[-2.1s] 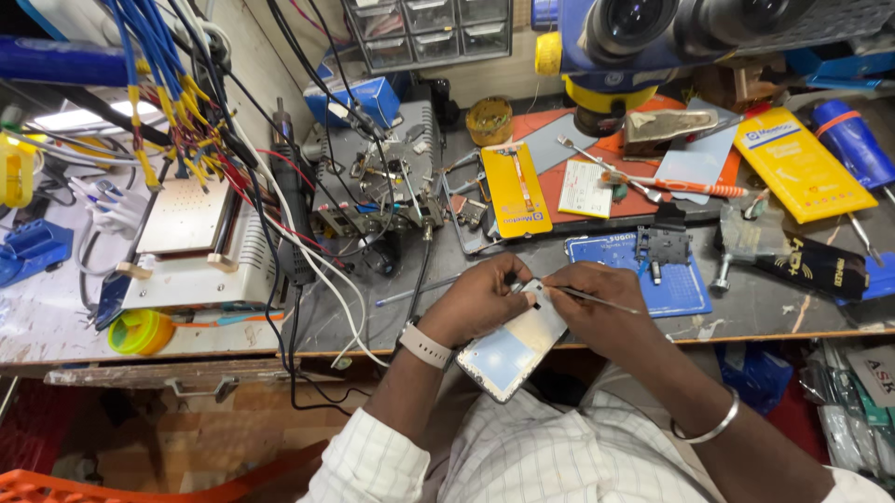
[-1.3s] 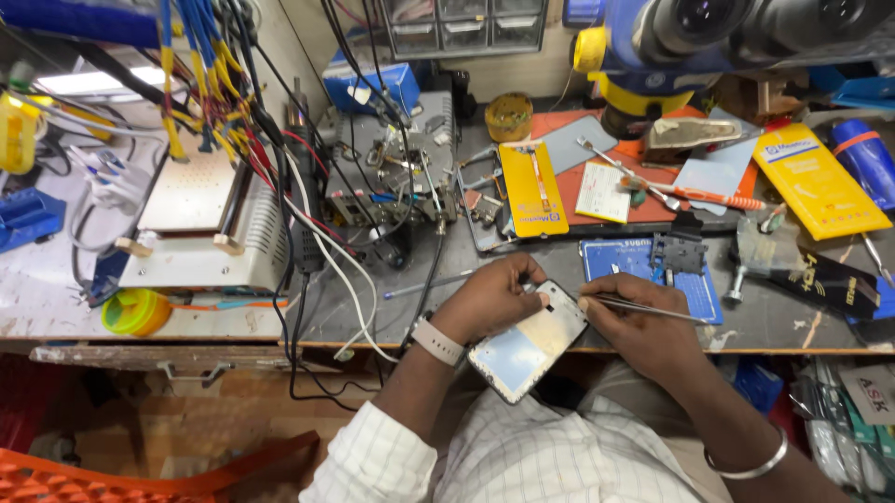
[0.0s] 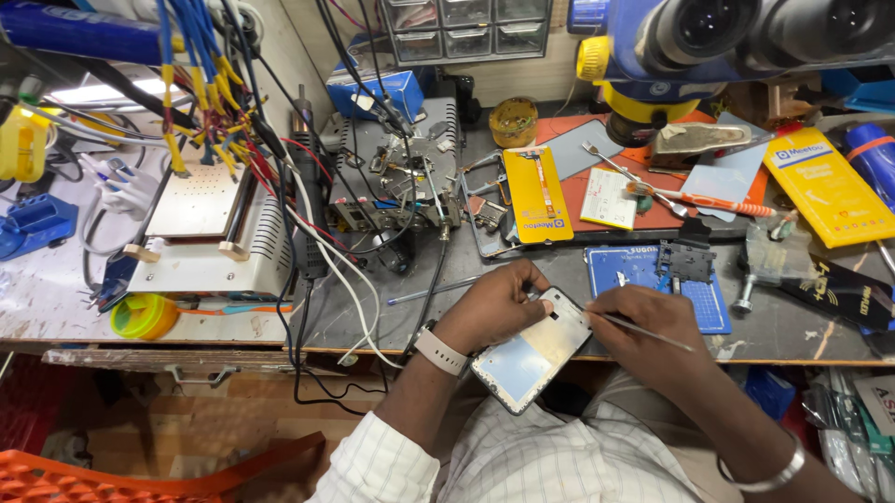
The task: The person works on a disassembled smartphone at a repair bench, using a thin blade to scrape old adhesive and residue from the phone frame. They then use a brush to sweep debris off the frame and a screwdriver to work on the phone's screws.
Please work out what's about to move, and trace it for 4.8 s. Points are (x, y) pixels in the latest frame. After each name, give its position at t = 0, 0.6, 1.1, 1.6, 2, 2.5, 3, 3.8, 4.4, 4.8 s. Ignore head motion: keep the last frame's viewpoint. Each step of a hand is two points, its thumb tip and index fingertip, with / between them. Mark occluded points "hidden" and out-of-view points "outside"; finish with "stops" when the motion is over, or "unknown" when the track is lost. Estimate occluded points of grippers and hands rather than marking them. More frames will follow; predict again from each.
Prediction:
thin metal scalpel: (638, 330) (615, 317) (607, 307) (628, 323) (642, 329) (640, 327) (610, 309) (621, 313) (611, 306) (600, 297)
right hand: (590, 318)/(592, 310) (576, 309)/(579, 301) (562, 302)/(571, 295) (582, 312)/(584, 305) (592, 319)/(596, 313) (598, 311)/(593, 312) (575, 308)/(576, 301) (580, 309)/(586, 301) (569, 298)/(581, 295) (565, 293)/(570, 289)

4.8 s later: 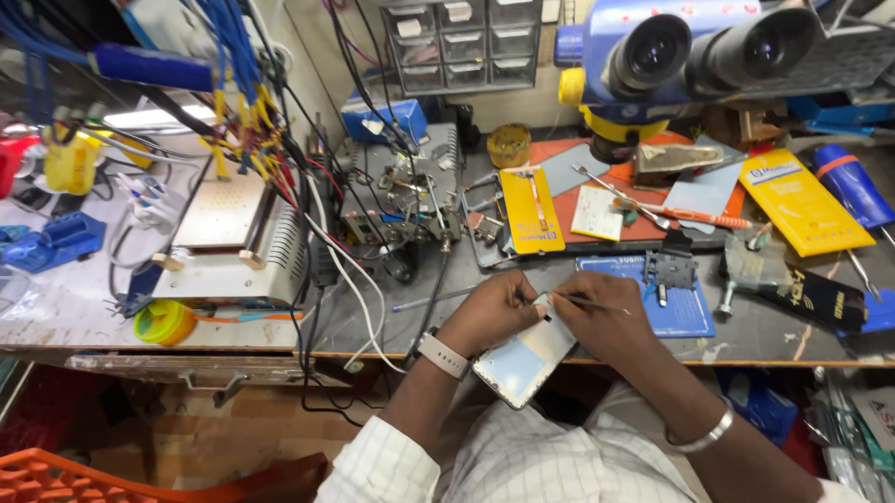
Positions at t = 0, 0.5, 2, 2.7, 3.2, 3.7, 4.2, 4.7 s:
thin metal scalpel: (592, 303) (593, 309) (607, 288) (593, 285) (602, 293) (600, 285) (589, 288) (660, 327)
left hand: (544, 312)/(531, 306) (545, 311)/(529, 306) (544, 312)/(528, 307) (543, 313)/(528, 308) (543, 311)/(529, 305) (546, 313)/(528, 310) (544, 313)/(530, 307) (539, 314)/(534, 283)
right hand: (558, 300)/(564, 297) (550, 302)/(554, 293) (572, 305)/(581, 301) (561, 298)/(569, 291) (560, 300)/(568, 295) (549, 303)/(552, 302) (553, 297)/(557, 293) (607, 320)/(605, 306)

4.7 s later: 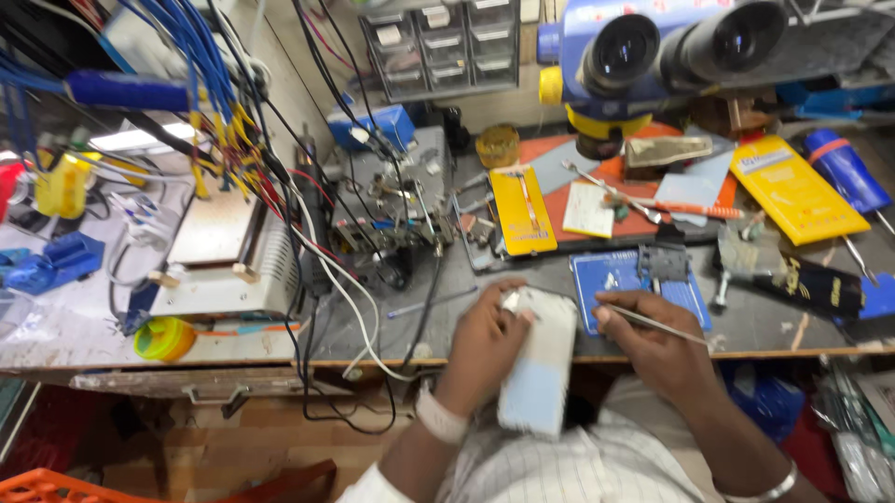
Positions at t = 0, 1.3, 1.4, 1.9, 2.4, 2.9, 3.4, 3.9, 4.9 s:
thin metal scalpel: (653, 323) (565, 290) stops
orange and white toothbrush: (675, 207) (666, 206) (658, 197) (586, 319) (583, 317) (574, 314) (580, 321) (624, 331) (644, 220)
left hand: (532, 314)/(526, 283) (522, 315)/(518, 300) (521, 316)/(517, 303) (527, 321)/(512, 310) (528, 321)/(513, 310) (530, 323)/(507, 307) (527, 321)/(509, 306) (529, 322)/(519, 300) (527, 321)/(521, 300)
right hand: (602, 317)/(600, 303) (692, 212)/(677, 200) (678, 207)/(663, 193) (614, 345)/(573, 308) (590, 321)/(600, 325) (579, 315)/(600, 325) (596, 322)/(614, 331) (626, 332)/(632, 337) (634, 235)/(648, 244)

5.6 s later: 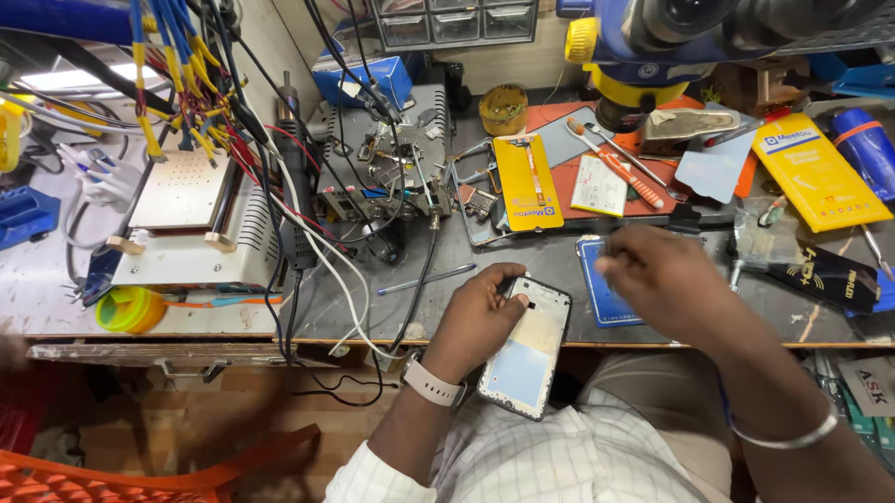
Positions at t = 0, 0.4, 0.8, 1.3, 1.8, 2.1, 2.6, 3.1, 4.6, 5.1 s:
smartphone frame: (524, 348) (525, 349) (525, 349) (525, 347) (525, 347) (525, 347) (528, 346) (524, 347) (553, 343) (554, 347)
thin metal scalpel: (629, 308) (655, 324) (647, 321) (623, 314) (628, 323) (616, 318) (639, 314) (624, 316) (617, 318) (591, 299)
right hand: (605, 273)/(618, 261) (609, 311)/(614, 305) (604, 309)/(608, 307) (582, 307)/(586, 298) (586, 314)/(584, 304) (584, 312)/(584, 299) (588, 307)/(589, 297) (577, 305)/(577, 291) (569, 311)/(570, 299) (557, 290)/(560, 281)

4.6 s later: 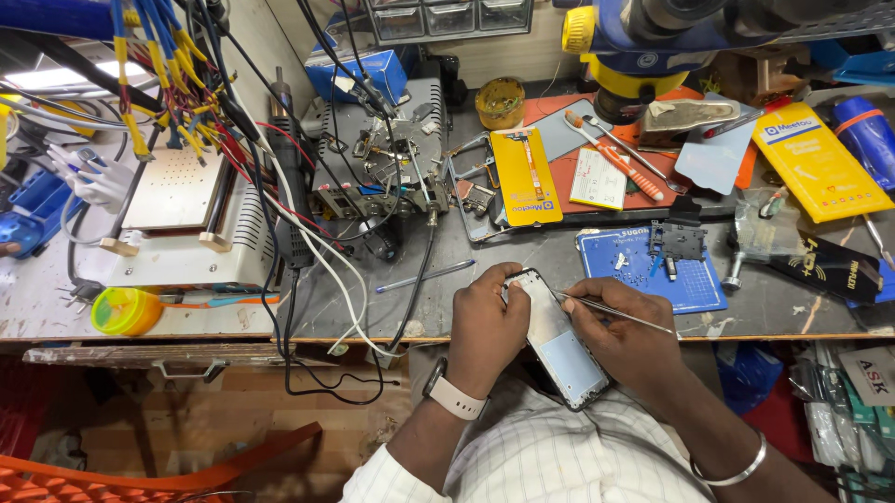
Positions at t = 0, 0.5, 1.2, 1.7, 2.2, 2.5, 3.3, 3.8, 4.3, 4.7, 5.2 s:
smartphone frame: (554, 338) (554, 342) (552, 342) (553, 341) (551, 342) (553, 341) (553, 312) (551, 333) stops
thin metal scalpel: (618, 313) (592, 292) (592, 288) (600, 295) (604, 302) (612, 304) (660, 295) (642, 337) (673, 348) (669, 349) (659, 347)
left hand: (517, 283)/(521, 269) (520, 284)/(527, 273) (519, 287)/(527, 276) (519, 286)/(526, 274) (519, 280)/(525, 270) (519, 282)/(524, 272) (545, 334)/(490, 272) (492, 330)/(521, 298) (495, 336)/(522, 301) (502, 342)/(521, 304) (509, 343)/(519, 305)
right hand: (569, 306)/(570, 294) (557, 285)/(560, 276) (561, 287)/(563, 276) (562, 296)/(563, 286) (563, 306)/(565, 301) (564, 303)/(564, 300) (592, 292)/(584, 280) (596, 306)/(595, 284) (613, 334)/(613, 321) (610, 339)/(608, 325) (608, 342)/(601, 326)

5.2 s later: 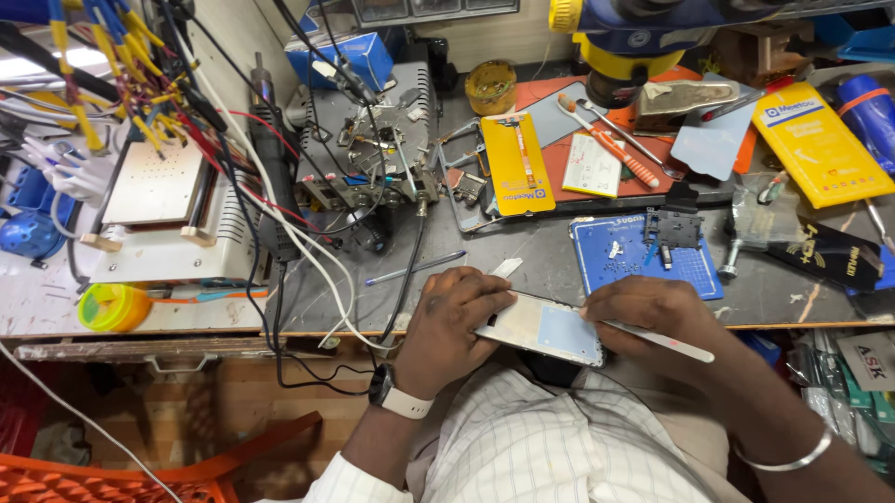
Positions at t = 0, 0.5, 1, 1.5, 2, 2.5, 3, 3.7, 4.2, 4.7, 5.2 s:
thin metal scalpel: (653, 338) (656, 316) (621, 301) (633, 307) (627, 287) (557, 250) stops
slim metal screwdriver: (878, 224) (878, 224) (878, 224) (878, 224) (878, 224) (878, 224) (878, 224) (876, 221) (782, 300) (687, 321) (671, 288)
large yellow Meetoo box: (821, 144) (821, 144) (821, 144) (821, 144) (821, 144) (821, 144) (821, 144) (823, 147) (801, 158) stops
right hand: (601, 333)/(594, 317) (602, 326)/(590, 309) (589, 324)/(579, 307) (583, 316)/(579, 302) (580, 299)/(574, 280) (586, 266)/(601, 239) (857, 217)/(889, 206) (876, 253)/(893, 249) (734, 312)/(733, 301) (612, 323)/(617, 313) (636, 310)/(640, 301)

